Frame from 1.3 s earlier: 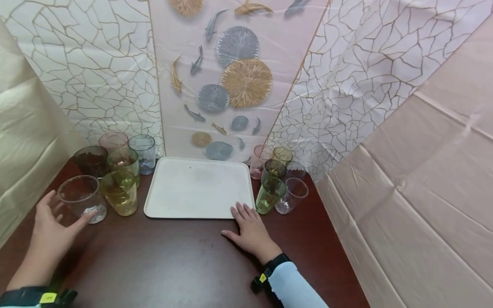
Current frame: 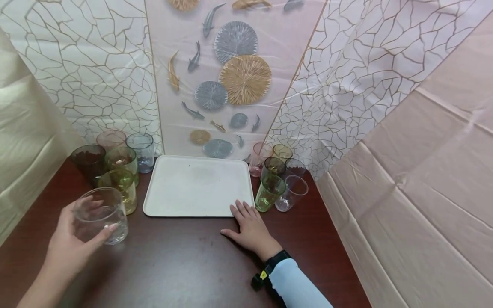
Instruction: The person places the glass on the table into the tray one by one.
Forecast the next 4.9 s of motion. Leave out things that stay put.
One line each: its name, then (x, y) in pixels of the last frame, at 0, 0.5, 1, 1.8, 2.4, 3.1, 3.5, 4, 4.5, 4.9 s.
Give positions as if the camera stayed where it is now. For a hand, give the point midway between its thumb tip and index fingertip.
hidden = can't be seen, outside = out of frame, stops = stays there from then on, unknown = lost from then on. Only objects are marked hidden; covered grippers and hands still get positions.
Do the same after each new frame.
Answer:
clear glass: (102, 216) (162, 185) (166, 160) (171, 152) stops
left hand: (111, 210) (169, 181) (175, 153) (173, 144) (174, 147) (173, 188) (137, 213) (123, 189) (126, 188) (135, 181)

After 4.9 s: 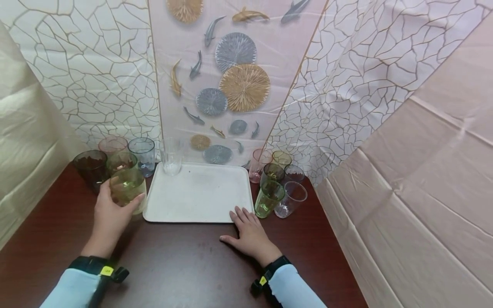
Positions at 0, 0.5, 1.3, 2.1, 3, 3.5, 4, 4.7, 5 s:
yellow glass: (129, 190) (158, 176) (166, 172) stops
dark gray glass: (92, 170) (92, 170) (92, 170) (92, 170) (92, 171) (92, 172) (83, 187) (147, 191) (159, 192)
left hand: (136, 185) (163, 170) (170, 166) (168, 173) (92, 167) (98, 165) (87, 176) (153, 185) (163, 188)

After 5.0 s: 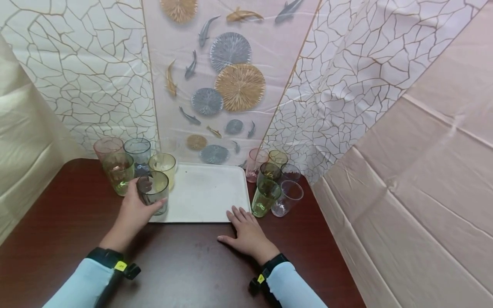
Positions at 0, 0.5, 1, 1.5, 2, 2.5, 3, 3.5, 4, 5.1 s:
clear glass: (287, 198) (287, 198) (287, 198) (287, 198) (287, 198) (287, 198) (287, 197) (292, 205) (262, 224) (194, 161)
left hand: (159, 188) (161, 189) (161, 192) (163, 204) stops

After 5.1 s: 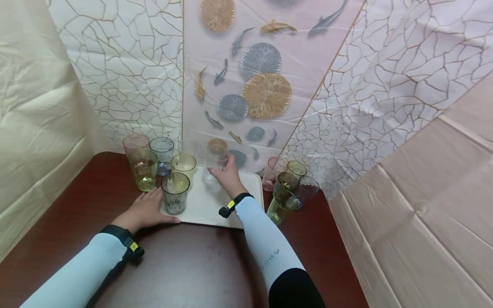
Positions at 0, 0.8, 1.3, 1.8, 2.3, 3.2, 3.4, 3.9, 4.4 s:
clear glass: (215, 164) (211, 160) (208, 157) stops
green glass: (282, 208) (282, 208) (282, 208) (282, 208) (282, 208) (261, 191) (241, 183) (212, 174) (208, 178)
right hand: (222, 160) (219, 159) (235, 175) (277, 217) (288, 200) (265, 185) (245, 177) (219, 169) (214, 172)

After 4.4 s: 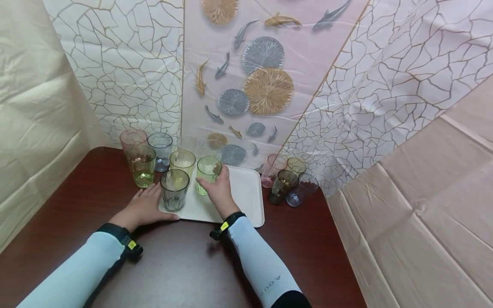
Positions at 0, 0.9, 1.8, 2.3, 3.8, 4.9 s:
blue glass: (303, 190) (303, 190) (304, 189) (308, 195) (204, 196) (204, 196)
right hand: (214, 169) (266, 192) (308, 185) (311, 191) (208, 191) (277, 194)

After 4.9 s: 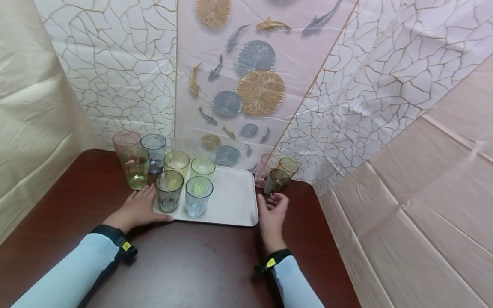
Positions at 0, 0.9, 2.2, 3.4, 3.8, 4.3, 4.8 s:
dark gray glass: (277, 183) (277, 183) (248, 169) (228, 162) stops
right hand: (271, 194) (281, 181) (253, 163) (233, 157) (233, 158) (237, 168) (285, 180)

